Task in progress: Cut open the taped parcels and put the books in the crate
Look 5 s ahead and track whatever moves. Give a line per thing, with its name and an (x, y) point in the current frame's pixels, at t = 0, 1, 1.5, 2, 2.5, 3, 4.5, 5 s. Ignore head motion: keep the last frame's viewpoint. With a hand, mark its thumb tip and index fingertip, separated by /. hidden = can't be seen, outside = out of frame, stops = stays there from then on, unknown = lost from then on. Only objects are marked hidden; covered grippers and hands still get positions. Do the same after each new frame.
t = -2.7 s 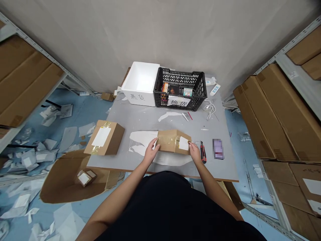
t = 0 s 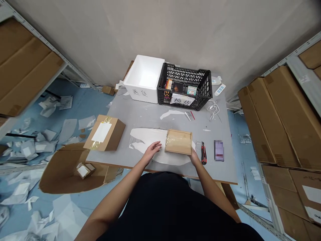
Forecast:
red and black utility knife: (204, 153) (204, 153) (205, 150) (207, 151) (180, 144) (175, 144) (181, 145) (198, 147)
left hand: (159, 147)/(160, 142) (167, 150)/(165, 145) (165, 149)/(162, 145) stops

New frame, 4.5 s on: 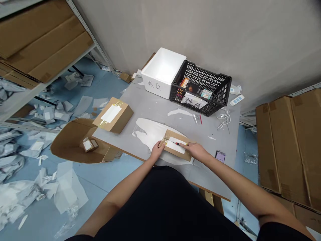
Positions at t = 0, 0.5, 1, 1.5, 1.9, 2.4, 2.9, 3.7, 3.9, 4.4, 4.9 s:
red and black utility knife: (183, 145) (200, 152) (210, 159) (197, 152) (201, 155) (211, 163) (205, 160) (202, 161) (203, 161) (204, 160) (202, 164)
left hand: (165, 144)/(163, 141) (165, 144)/(163, 142) (165, 144)/(164, 142) (165, 144)/(164, 142) (165, 144)/(163, 142) (165, 144)/(164, 142) (165, 144)/(163, 140) (172, 155)/(176, 141) (174, 155)/(178, 142) (176, 155)/(183, 143) (175, 155)/(181, 143)
right hand: (190, 149)/(180, 144) (210, 156)/(198, 150) (217, 165)/(206, 157) (201, 157)/(193, 150) (206, 160)/(197, 154) (215, 169)/(208, 160) (204, 165)/(206, 158) (200, 166)/(202, 158) (201, 167)/(202, 159) (203, 166)/(203, 157) (200, 170)/(200, 161)

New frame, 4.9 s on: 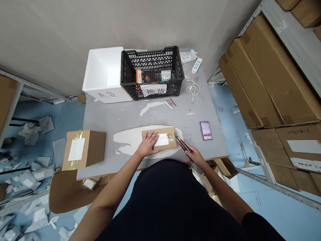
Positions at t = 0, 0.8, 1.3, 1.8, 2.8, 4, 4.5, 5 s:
red and black utility knife: (184, 146) (188, 145) (184, 145) (184, 147) (190, 148) (178, 143) (180, 132) (183, 145)
left hand: (159, 151)/(160, 137) (159, 151)/(160, 136) (159, 151)/(160, 136) (159, 151)/(160, 136) (159, 148)/(159, 134) (148, 140)/(144, 131) (158, 153)/(152, 139) (161, 156)/(161, 141)
right hand: (186, 152)/(185, 142) (189, 152)/(188, 143) (185, 150)/(185, 142) (185, 152)/(185, 143) (189, 153)/(190, 147) (178, 145)/(179, 144) (179, 137)/(180, 132) (185, 151)/(184, 142)

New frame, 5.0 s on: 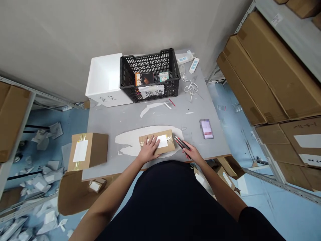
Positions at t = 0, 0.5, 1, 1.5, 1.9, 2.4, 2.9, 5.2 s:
small flat taped cardboard parcel: (157, 143) (157, 143) (157, 142) (157, 143) (157, 143) (157, 143) (157, 143) (158, 132)
red and black utility knife: (182, 144) (182, 143) (183, 146) (184, 151) (182, 142) (180, 143) (181, 146) (180, 135)
left hand: (160, 155)/(160, 140) (161, 154)/(161, 140) (161, 154)/(161, 140) (161, 154)/(161, 140) (161, 155)/(161, 142) (161, 154)/(161, 142) (161, 154)/(161, 142) (141, 130)/(145, 130)
right hand: (184, 149)/(183, 140) (185, 150)/(183, 141) (185, 154)/(183, 144) (187, 158)/(185, 148) (184, 150)/(183, 141) (183, 150)/(182, 142) (185, 154)/(184, 144) (177, 125)/(173, 125)

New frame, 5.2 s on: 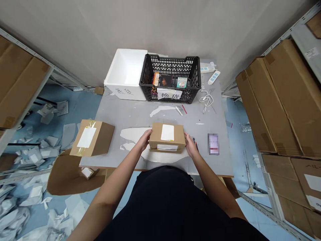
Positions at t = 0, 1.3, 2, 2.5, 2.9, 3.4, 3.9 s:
small flat taped cardboard parcel: (168, 137) (165, 143) stops
red and black utility knife: (195, 144) (195, 144) (196, 150) (180, 149) (149, 150) (145, 150) (150, 150)
left hand: (151, 131)/(154, 131) (154, 153)/(150, 143) (154, 151)/(150, 145) stops
right hand: (188, 135)/(182, 134) (178, 157)/(180, 150) (195, 154)/(198, 150) (187, 154)/(188, 144) (167, 150)/(161, 144) (166, 149)/(158, 144) (171, 149)/(163, 145)

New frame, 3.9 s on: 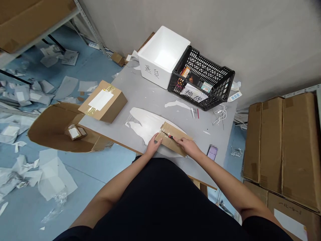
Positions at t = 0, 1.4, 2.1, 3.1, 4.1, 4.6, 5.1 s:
red and black utility knife: (173, 139) (211, 163) (215, 162) (217, 162) (215, 169) (218, 161) (215, 165)
left hand: (161, 139)/(159, 133) (163, 139)/(159, 131) (171, 151)/(179, 139) stops
right hand: (181, 145)/(174, 138) (206, 166)/(205, 158) (197, 161)/(196, 154) (195, 165)/(195, 156) (194, 173)/(193, 163) (197, 162)/(196, 155) (195, 168)/(194, 160)

